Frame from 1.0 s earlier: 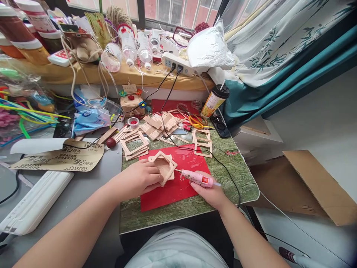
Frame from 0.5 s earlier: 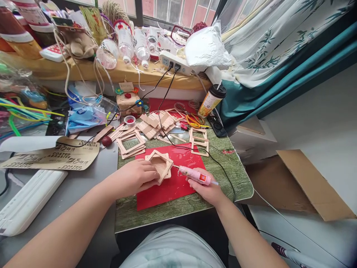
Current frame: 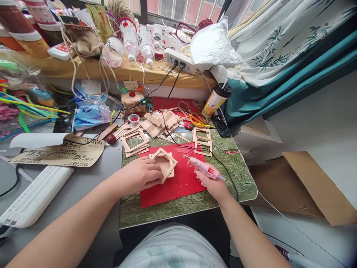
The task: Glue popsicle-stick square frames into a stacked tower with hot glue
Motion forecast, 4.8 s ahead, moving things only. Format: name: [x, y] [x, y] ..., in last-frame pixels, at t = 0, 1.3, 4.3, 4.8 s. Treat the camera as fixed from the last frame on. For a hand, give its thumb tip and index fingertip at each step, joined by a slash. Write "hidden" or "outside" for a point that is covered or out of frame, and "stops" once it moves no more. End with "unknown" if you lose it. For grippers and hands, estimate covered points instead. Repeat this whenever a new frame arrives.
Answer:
pink hot glue gun: [205, 169] [205, 158] stops
left hand: [162, 181]/[163, 182] [146, 170]/[147, 167] unknown
right hand: [194, 172]/[195, 168] [181, 171]/[171, 161] [185, 166]/[181, 162] [184, 166]/[179, 162]

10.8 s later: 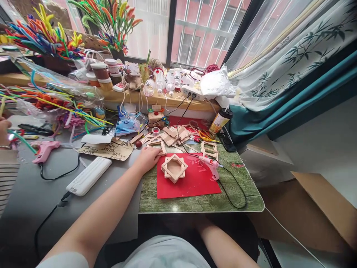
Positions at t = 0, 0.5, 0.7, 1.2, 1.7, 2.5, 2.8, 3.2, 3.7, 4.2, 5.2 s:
left hand: [160, 155]/[162, 153] [161, 155]/[162, 154] [161, 155]/[162, 154] [161, 155]/[163, 153] [171, 169]/[174, 167] [163, 159]/[162, 161] [172, 176]/[175, 171] [172, 172]/[173, 167] [162, 162]/[160, 164] [164, 164]/[161, 167] [156, 153]/[157, 153]

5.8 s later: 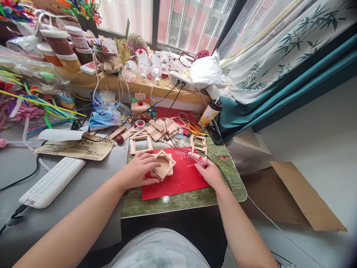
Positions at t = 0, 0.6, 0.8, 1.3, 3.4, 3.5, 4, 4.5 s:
pink hot glue gun: [200, 159] [198, 171] [196, 171] [196, 171] [198, 161] stops
left hand: [158, 179]/[161, 168] [161, 178]/[162, 172] [160, 180]/[163, 170] [153, 167]/[155, 164] [148, 168]/[149, 163] stops
right hand: [196, 164]/[194, 157] [189, 175]/[189, 170] [186, 175]/[186, 171] [187, 174]/[188, 175] [197, 168]/[203, 161] [199, 173]/[203, 168] [169, 169]/[168, 160] [176, 166]/[174, 160]

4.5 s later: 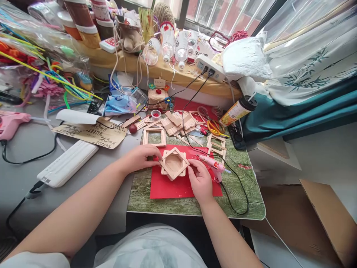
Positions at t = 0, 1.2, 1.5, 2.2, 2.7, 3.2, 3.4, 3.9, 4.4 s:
left hand: [161, 164]/[161, 161] [162, 164]/[162, 162] [161, 164]/[163, 163] [161, 167]/[162, 162] [161, 166]/[162, 162] [162, 163]/[162, 162] [163, 160]/[162, 162] [165, 163]/[163, 162] [157, 146]/[157, 146]
right hand: [190, 168]/[188, 161] [188, 167]/[185, 164] [188, 167]/[186, 164] [186, 169]/[186, 164] [185, 169]/[186, 164] [186, 168]/[186, 164] [186, 168]/[185, 164] [184, 169]/[185, 166] [195, 172]/[194, 169]

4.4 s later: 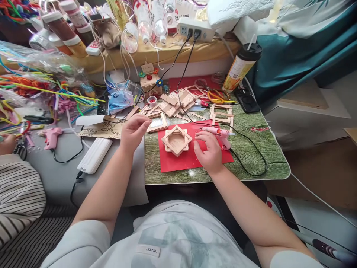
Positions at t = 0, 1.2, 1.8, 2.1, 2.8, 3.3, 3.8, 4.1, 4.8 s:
left hand: [152, 125]/[153, 126] [168, 150]/[171, 141] [177, 156]/[179, 150] [177, 152]/[180, 150] [178, 152]/[180, 157] [179, 152]/[180, 159] [175, 154]/[182, 157] [174, 154]/[176, 147] [159, 139]/[160, 137]
right hand: [194, 142]/[193, 139] [186, 148]/[181, 147] [194, 142]/[188, 137] [193, 140]/[187, 137] [194, 140]/[187, 137] [194, 140]/[186, 136] [191, 141]/[185, 137] [193, 140]/[189, 134] [191, 139]/[189, 133]

